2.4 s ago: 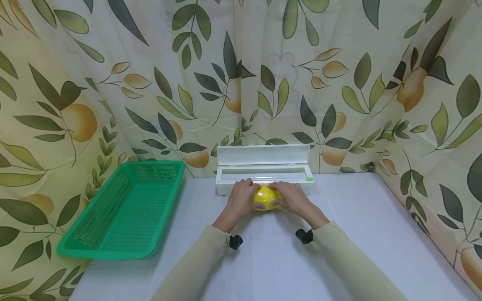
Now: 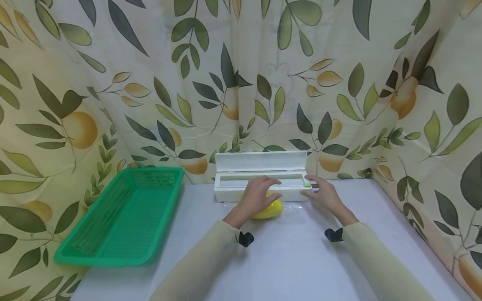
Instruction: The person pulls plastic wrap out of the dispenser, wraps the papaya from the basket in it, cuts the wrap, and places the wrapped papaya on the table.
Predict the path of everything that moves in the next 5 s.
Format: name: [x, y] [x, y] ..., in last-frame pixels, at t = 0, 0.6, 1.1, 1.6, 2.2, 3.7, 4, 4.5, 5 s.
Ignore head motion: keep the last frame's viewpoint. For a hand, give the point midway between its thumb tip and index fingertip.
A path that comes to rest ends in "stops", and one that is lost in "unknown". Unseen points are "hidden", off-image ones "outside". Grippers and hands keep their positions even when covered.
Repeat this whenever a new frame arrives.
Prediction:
small green slide cutter: [307, 185] [307, 185] [307, 184] hidden hidden [274, 185] hidden hidden hidden
left hand: [289, 189] [312, 182] [317, 184] [318, 186] [315, 187] [281, 186] [267, 186] [250, 186] [247, 187]

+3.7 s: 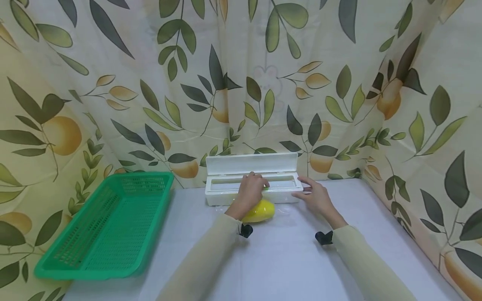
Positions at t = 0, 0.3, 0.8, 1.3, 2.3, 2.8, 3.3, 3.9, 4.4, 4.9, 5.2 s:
small green slide cutter: [266, 187] hidden hidden hidden [209, 190] stops
left hand: [273, 188] [258, 188] [242, 189] [239, 189] [217, 189] [217, 189] [220, 188] [224, 192] [223, 195] [223, 206] [224, 213]
right hand: [304, 185] [303, 185] [303, 185] [303, 185] [303, 185] [303, 185] [303, 186] [303, 189] [302, 192] [303, 199] [301, 206]

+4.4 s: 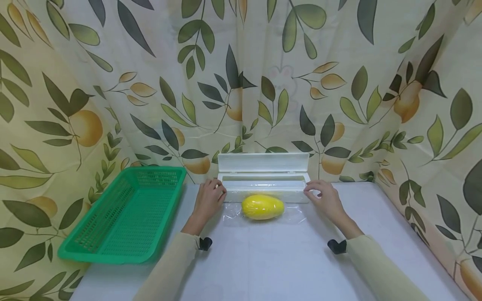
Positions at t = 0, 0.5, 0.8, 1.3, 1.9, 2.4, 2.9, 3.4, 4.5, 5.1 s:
yellow papaya: [263, 207] [263, 207] [262, 209] [264, 212] [264, 214] [265, 217] [265, 213] [262, 206] [263, 206] [264, 212]
clear plastic wrap sheet: [264, 207] [264, 208] [264, 210] [265, 214] [265, 216] [266, 218] [266, 215] [264, 209] [266, 207] [268, 216]
left hand: [234, 192] [234, 203] [235, 210] [235, 214] [233, 211] [235, 217] [236, 215] [236, 213] [268, 198] [265, 207]
right hand: [313, 192] [313, 199] [312, 206] [310, 212] [314, 216] [312, 222] [315, 218] [315, 215] [282, 197] [277, 206]

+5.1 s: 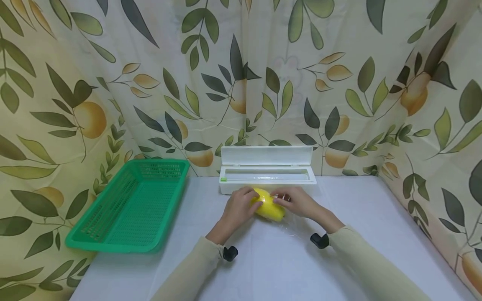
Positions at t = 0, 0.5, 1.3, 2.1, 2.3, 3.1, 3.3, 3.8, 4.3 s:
yellow papaya: [267, 205] [264, 207] [264, 223] [265, 222] stops
clear plastic wrap sheet: [271, 209] [269, 213] [267, 231] [267, 231] [268, 231] [267, 229] [266, 225] [267, 223] [267, 221]
left hand: [268, 200] [266, 203] [269, 216] [269, 222] [269, 224] [269, 246] [270, 245] [271, 234] [273, 231]
right hand: [280, 199] [275, 200] [279, 218] [279, 225] [280, 228] [285, 251] [284, 248] [283, 239] [280, 224]

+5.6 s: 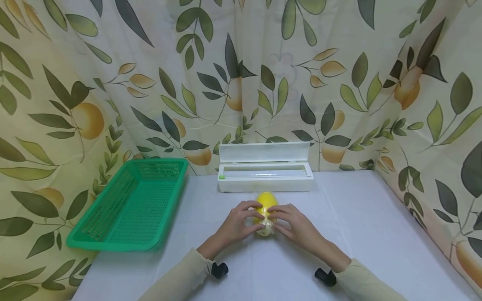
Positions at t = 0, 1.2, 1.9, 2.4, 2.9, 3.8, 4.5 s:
yellow papaya: [265, 214] [266, 213] [265, 213] [264, 213] [265, 213] [265, 213] [276, 215]
clear plastic wrap sheet: [265, 217] [267, 216] [265, 215] [264, 214] [265, 215] [265, 215] [276, 216]
left hand: [272, 223] [271, 222] [272, 209] [272, 210] [268, 206] [269, 204] [285, 204]
right hand: [280, 223] [283, 221] [281, 216] [280, 216] [277, 211] [280, 209] [299, 199]

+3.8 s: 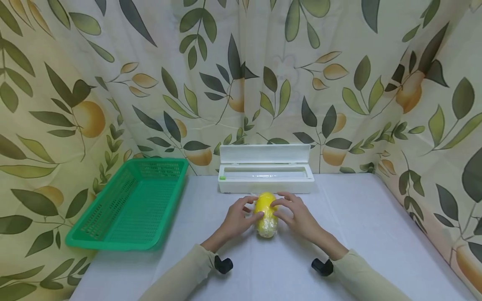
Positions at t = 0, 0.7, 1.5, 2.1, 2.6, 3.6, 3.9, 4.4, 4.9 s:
yellow papaya: [266, 215] [277, 217] [278, 216] [275, 214] [272, 214] stops
clear plastic wrap sheet: [266, 217] [277, 218] [278, 216] [275, 215] [272, 215] stops
left hand: [270, 206] [285, 206] [291, 212] [276, 209] [278, 211] [277, 232] [281, 229] [279, 224] [278, 221]
right hand: [281, 211] [300, 201] [307, 202] [304, 196] [290, 219] [291, 234] [287, 226] [283, 218] [281, 218]

